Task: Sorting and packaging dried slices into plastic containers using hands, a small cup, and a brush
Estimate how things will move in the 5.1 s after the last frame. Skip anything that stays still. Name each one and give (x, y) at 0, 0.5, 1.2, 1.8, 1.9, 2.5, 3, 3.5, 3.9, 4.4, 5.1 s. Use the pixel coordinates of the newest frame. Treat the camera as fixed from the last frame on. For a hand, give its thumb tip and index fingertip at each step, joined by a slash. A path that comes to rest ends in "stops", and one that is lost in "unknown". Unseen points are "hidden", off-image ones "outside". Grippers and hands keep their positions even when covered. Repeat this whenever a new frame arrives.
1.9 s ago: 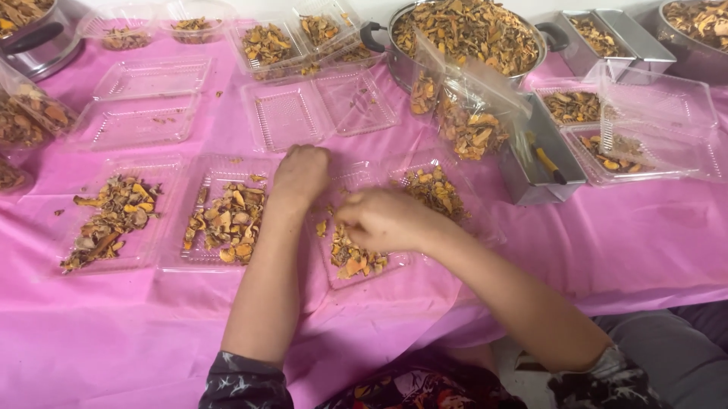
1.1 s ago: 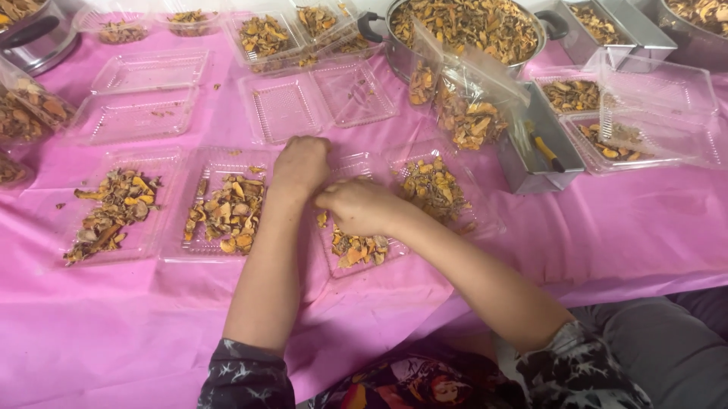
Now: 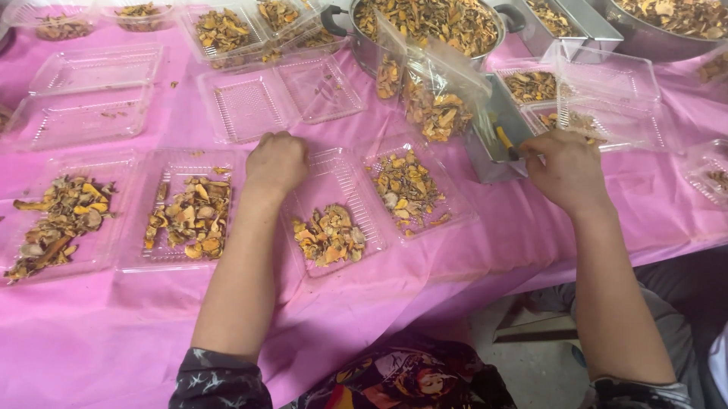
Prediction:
yellow-handled brush: (502, 135) (505, 142) (502, 144) (572, 133) (512, 180) (397, 183) (392, 200) (435, 210) (452, 186) (448, 219) (465, 223)
long orange dried slice: hidden hidden hidden (350, 190) (357, 172) (346, 136) (350, 142) (314, 129) (352, 159) (320, 163) (324, 172)
left hand: (291, 160)/(296, 165) (299, 155)/(302, 157) (332, 218)/(349, 213) (339, 185)/(349, 180) (342, 170)/(360, 160) (345, 157)/(367, 135) (353, 142)/(371, 150) (307, 116)/(326, 109) (342, 159)/(350, 147) (308, 158)/(323, 155) (312, 213)/(319, 215)
right hand: (535, 158)/(520, 146) (521, 156)/(517, 149) (508, 167)/(497, 153) (629, 127)/(605, 126) (576, 173)/(555, 170) (418, 202)/(424, 199) (408, 227)/(409, 226) (462, 222)/(465, 218) (500, 207)/(505, 198) (484, 223)/(488, 216) (506, 226)/(509, 223)

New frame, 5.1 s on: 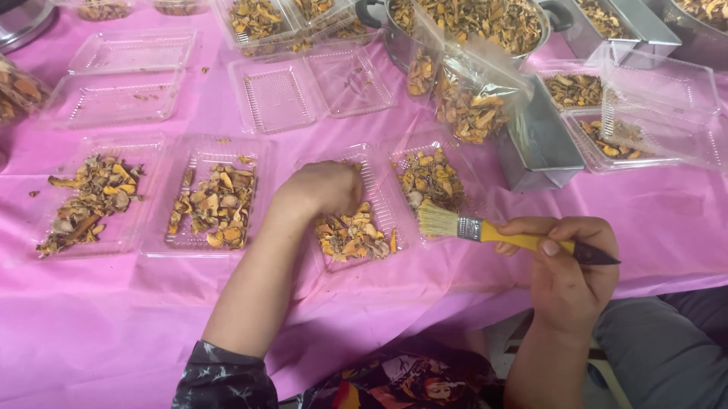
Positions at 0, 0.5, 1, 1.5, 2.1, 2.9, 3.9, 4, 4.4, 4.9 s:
yellow-handled brush: (510, 236) (469, 212) (476, 201) (432, 216) (479, 211) (453, 221) (439, 235) (453, 206) (477, 222) (487, 220)
small orange dried slice: hidden (378, 179) (380, 154) (380, 150) hidden hidden hidden hidden hidden hidden
rounded orange dried slice: hidden hidden hidden hidden hidden (360, 194) (365, 178) (367, 166) (356, 157) (356, 161)
left hand: (339, 210)/(345, 212) (370, 178)/(379, 176) (371, 154)/(380, 139) (372, 147)/(386, 132) (365, 213)/(374, 203) (362, 182)/(376, 181) (371, 164)/(384, 167) (374, 154)/(392, 153) (349, 143)/(354, 138) (358, 215)/(357, 206)
right hand: (550, 242)/(553, 239) (496, 235)/(507, 231) (508, 235)/(519, 229) (452, 223)/(459, 218) (515, 228)/(524, 224) (487, 237)/(493, 229) (458, 237)/(461, 229) (485, 233)/(485, 223) (525, 236)/(524, 228) (535, 237)/(534, 229)

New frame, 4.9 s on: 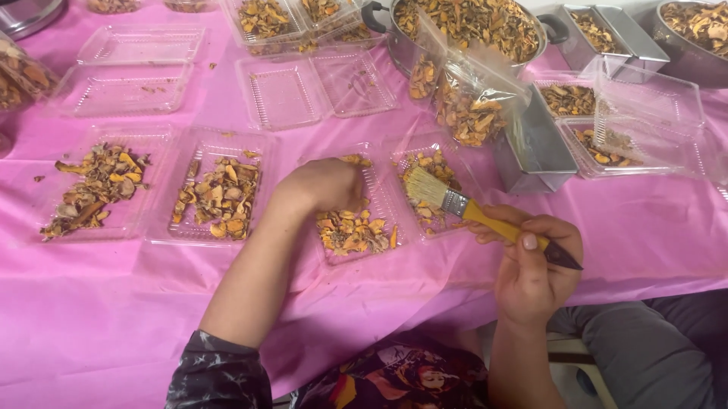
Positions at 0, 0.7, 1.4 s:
yellow-handled brush: (487, 218) (452, 210) (425, 229)
left hand: (359, 213)/(358, 205) (380, 165)/(391, 163) (380, 150)/(384, 146)
right hand: (533, 234)/(532, 227) (492, 229)/(489, 221) (459, 225)/(456, 219)

